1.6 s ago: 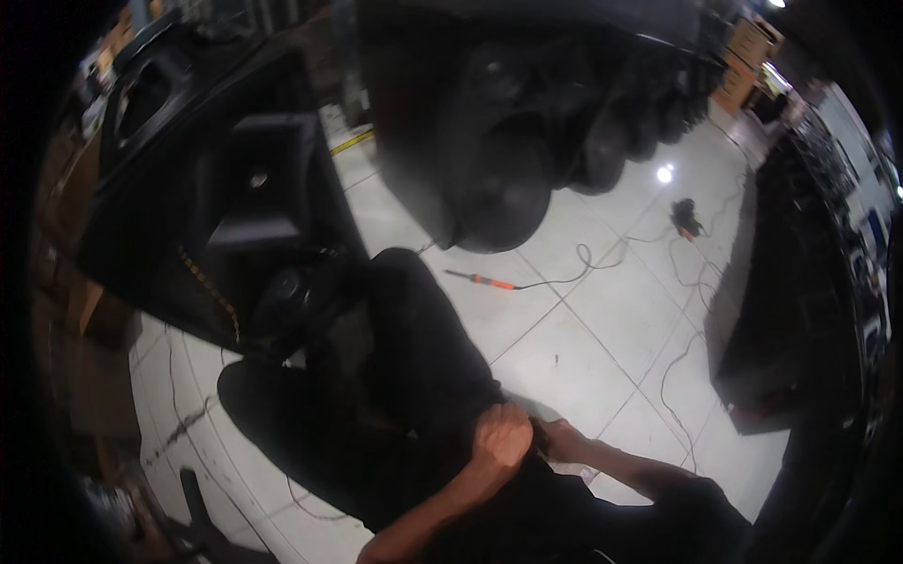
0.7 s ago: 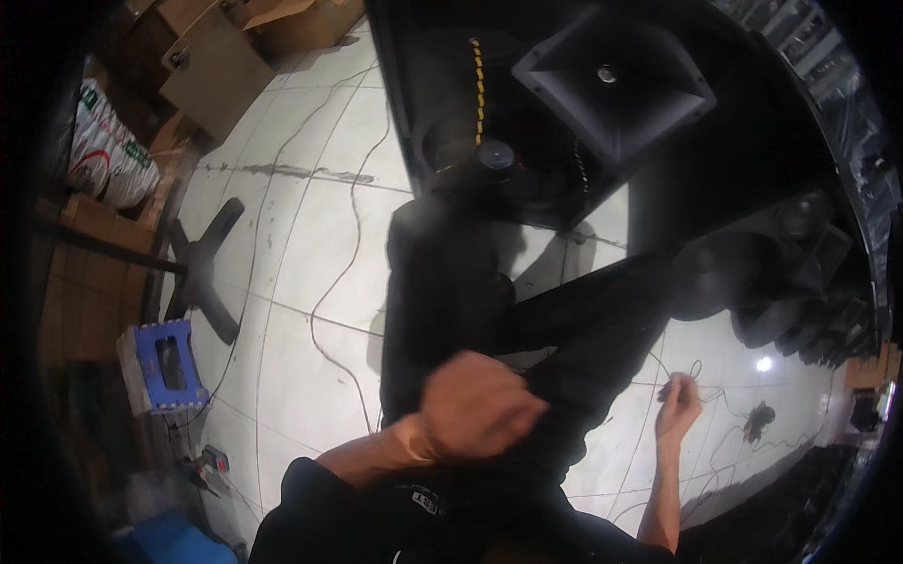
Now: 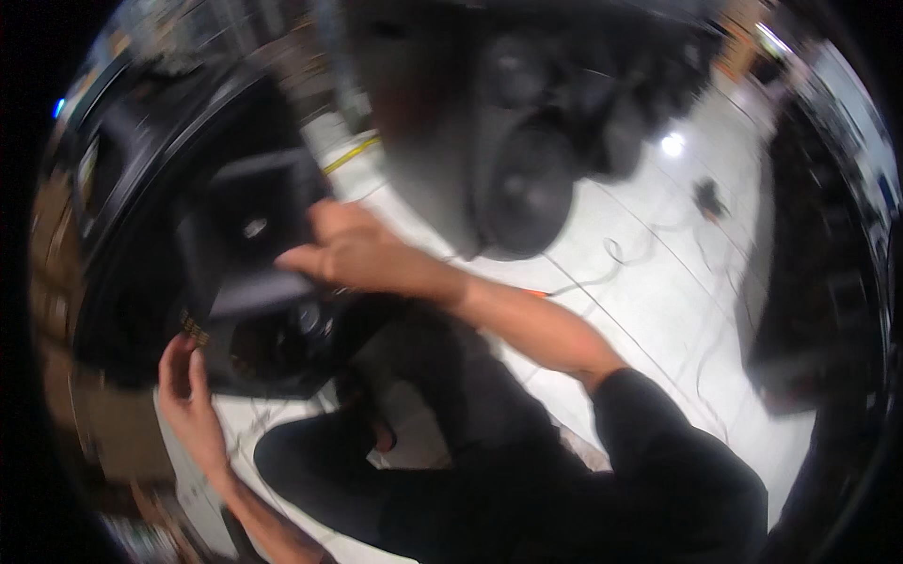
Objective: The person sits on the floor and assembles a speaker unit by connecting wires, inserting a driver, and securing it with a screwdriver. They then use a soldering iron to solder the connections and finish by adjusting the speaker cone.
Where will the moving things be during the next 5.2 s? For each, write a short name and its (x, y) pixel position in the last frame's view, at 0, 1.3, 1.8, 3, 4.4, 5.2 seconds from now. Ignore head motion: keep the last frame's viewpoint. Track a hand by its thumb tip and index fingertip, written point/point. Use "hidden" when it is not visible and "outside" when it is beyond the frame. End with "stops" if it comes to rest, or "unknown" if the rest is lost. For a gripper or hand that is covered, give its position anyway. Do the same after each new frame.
black horn tweeter with driver: (255, 233) (268, 238) (287, 261) (335, 345) (263, 231) (283, 218)
black-and-white twisted wire: (306, 299) (306, 299) (306, 299) (306, 299) (245, 335) (251, 354)
left hand: (192, 355)/(183, 336) (232, 303)/(206, 282) (265, 315)/(246, 310) (303, 423)/(315, 371) (248, 349)/(253, 340) (260, 364)/(271, 366)
right hand: (291, 270)/(317, 243) (326, 257)/(334, 247) (329, 235)/(339, 231) (515, 168)/(481, 151) (338, 196)/(345, 202) (349, 185)/(351, 183)

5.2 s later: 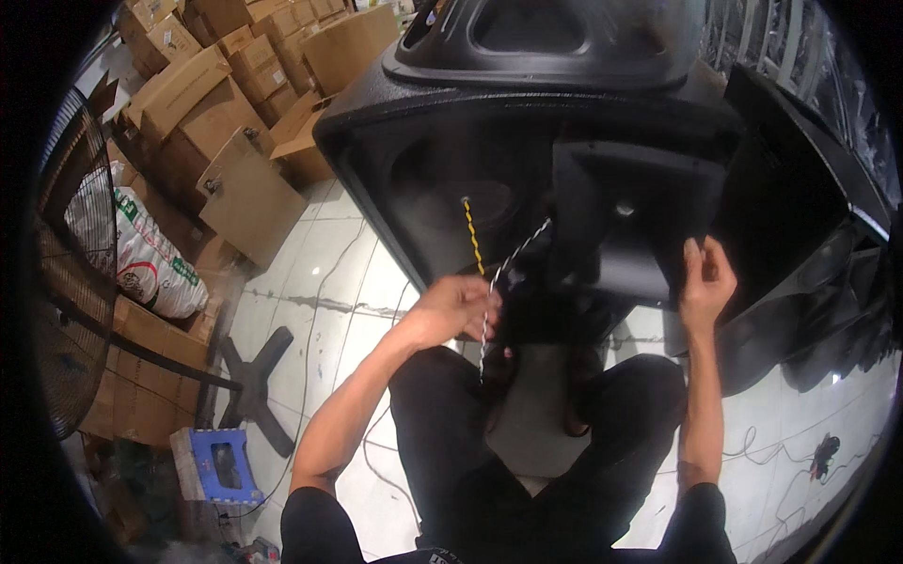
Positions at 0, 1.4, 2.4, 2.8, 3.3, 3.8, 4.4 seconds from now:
black-and-white twisted wire: (492, 286) (535, 304) (519, 277) (529, 276) (533, 284) (538, 279) (583, 310)
left hand: (493, 300)/(497, 309) (571, 386)/(589, 374) (581, 348)/(591, 338) (592, 343)/(597, 328) (587, 362)/(602, 353) (575, 357)/(606, 336) (578, 319)/(588, 300)
right hand: (689, 242)/(689, 240) (613, 393)/(605, 409) (626, 382)/(620, 363) (631, 338)/(621, 336) (634, 352)/(629, 349) (640, 351)/(642, 347) (636, 372)/(633, 367)

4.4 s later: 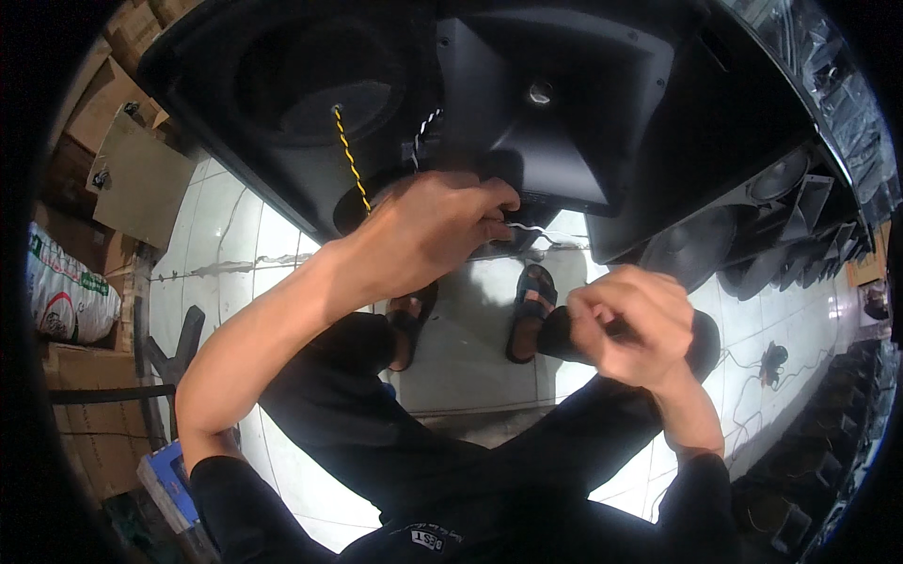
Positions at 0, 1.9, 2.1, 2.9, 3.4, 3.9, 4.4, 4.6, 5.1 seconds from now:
black horn tweeter with driver: (546, 104) (546, 104) (546, 104) (546, 104) (557, 105) (668, 103) (636, 203) (577, 188) (555, 143)
black-and-white twisted wire: (501, 223) (512, 216) (511, 245) (446, 251) (421, 215) (427, 153) (409, 205) (398, 200) (411, 230)
left hand: (496, 236)/(506, 210) (486, 222)/(497, 201) (482, 241)/(491, 230) (428, 276)/(440, 268) (404, 252)/(415, 247) (419, 239)/(424, 236) (388, 219)/(398, 207) (379, 217)/(381, 208) (390, 219)/(397, 212)
right hand: (582, 300)/(578, 295) (600, 283)/(603, 285) (611, 266)/(612, 269) (605, 200)/(636, 176) (604, 149)/(601, 144) (757, 186)/(755, 183) (726, 193)/(715, 209) (660, 148)/(666, 168) (624, 94)/(620, 117)

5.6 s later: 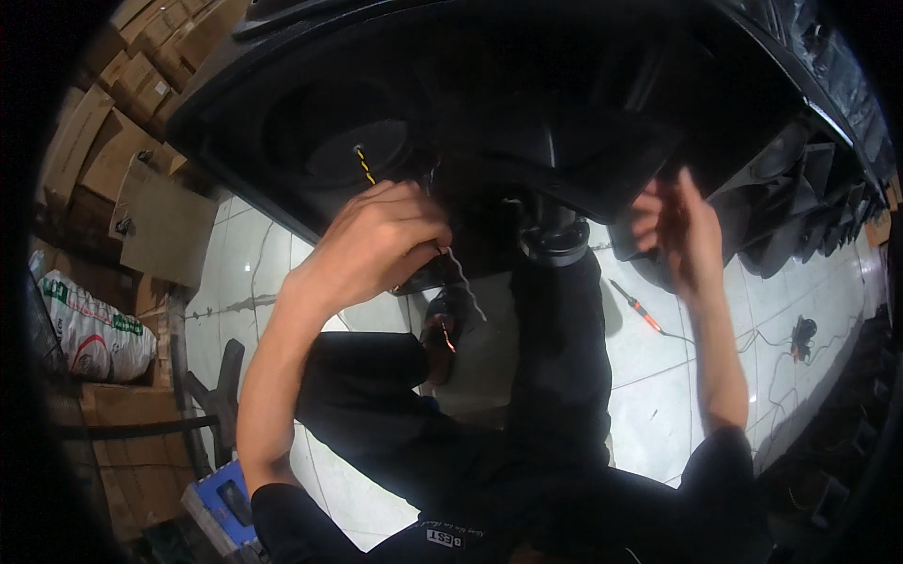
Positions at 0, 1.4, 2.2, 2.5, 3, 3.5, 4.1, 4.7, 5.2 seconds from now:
black-and-white twisted wire: (453, 257) (491, 235) (503, 207) (483, 177) (420, 186) (392, 170) (446, 176) hidden hidden
left hand: (429, 251)/(439, 240) (487, 241)/(492, 234) (504, 216)/(502, 222) (487, 193)/(481, 191) (485, 238)/(491, 214) (452, 225)/(460, 219) (504, 207)/(501, 204) (506, 203)/(506, 201) (504, 202)/(507, 198)
right hand: (683, 174)/(643, 193) (576, 275)/(574, 269) (542, 265)/(544, 251) (551, 277)/(554, 264) (503, 305)/(497, 303) (583, 265)/(573, 261) (586, 207)/(581, 201) (589, 207)/(586, 207) (598, 220)/(595, 218)

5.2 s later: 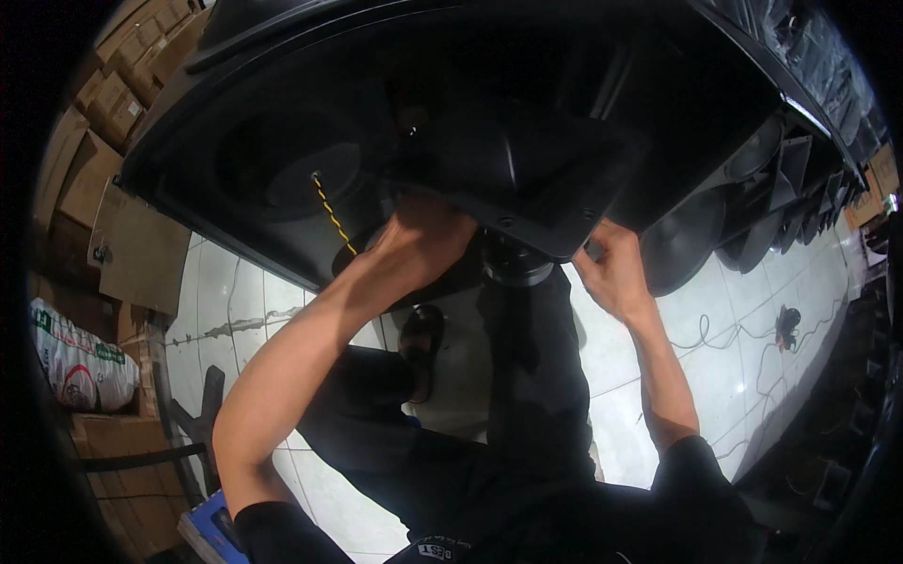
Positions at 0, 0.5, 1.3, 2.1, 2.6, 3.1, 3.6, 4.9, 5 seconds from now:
left hand: (468, 223)/(471, 218) (475, 226)/(483, 221) (491, 219)/(488, 219) (486, 216)/(493, 209) (480, 215)/(493, 214) (488, 214)/(487, 217) (488, 208)/(483, 216) (500, 228)/(494, 226) (498, 228)/(493, 224)
right hand: (566, 236)/(564, 234) (574, 245)/(569, 235) (601, 230)/(586, 222) (585, 247)/(589, 241) (588, 238)/(585, 233) (578, 242)/(578, 235) (585, 237)/(573, 235) (588, 223)/(578, 194) (589, 224)/(578, 194)

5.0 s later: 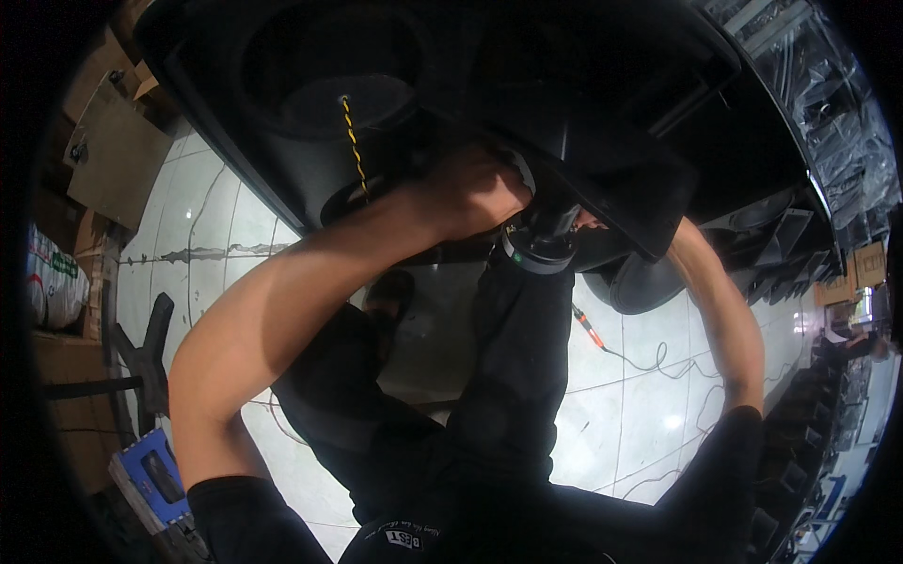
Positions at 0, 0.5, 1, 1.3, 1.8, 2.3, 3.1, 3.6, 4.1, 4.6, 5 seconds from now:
left hand: (520, 207)/(514, 202) (519, 203)/(511, 200) (517, 203)/(508, 200) (518, 201)/(508, 198) (521, 201)/(515, 195) (513, 200)/(508, 197) (504, 188)/(509, 186) (499, 190)/(497, 192) (507, 194)/(503, 196) stops
right hand: (598, 228)/(594, 196) (586, 220)/(585, 214) (605, 241)/(599, 230) (609, 237)/(594, 235) (597, 220)/(597, 218) (591, 233)/(588, 229) (582, 218)/(575, 201) (596, 234)/(593, 215) (602, 243)/(590, 233) (585, 234)/(580, 228) (572, 224)/(568, 228)

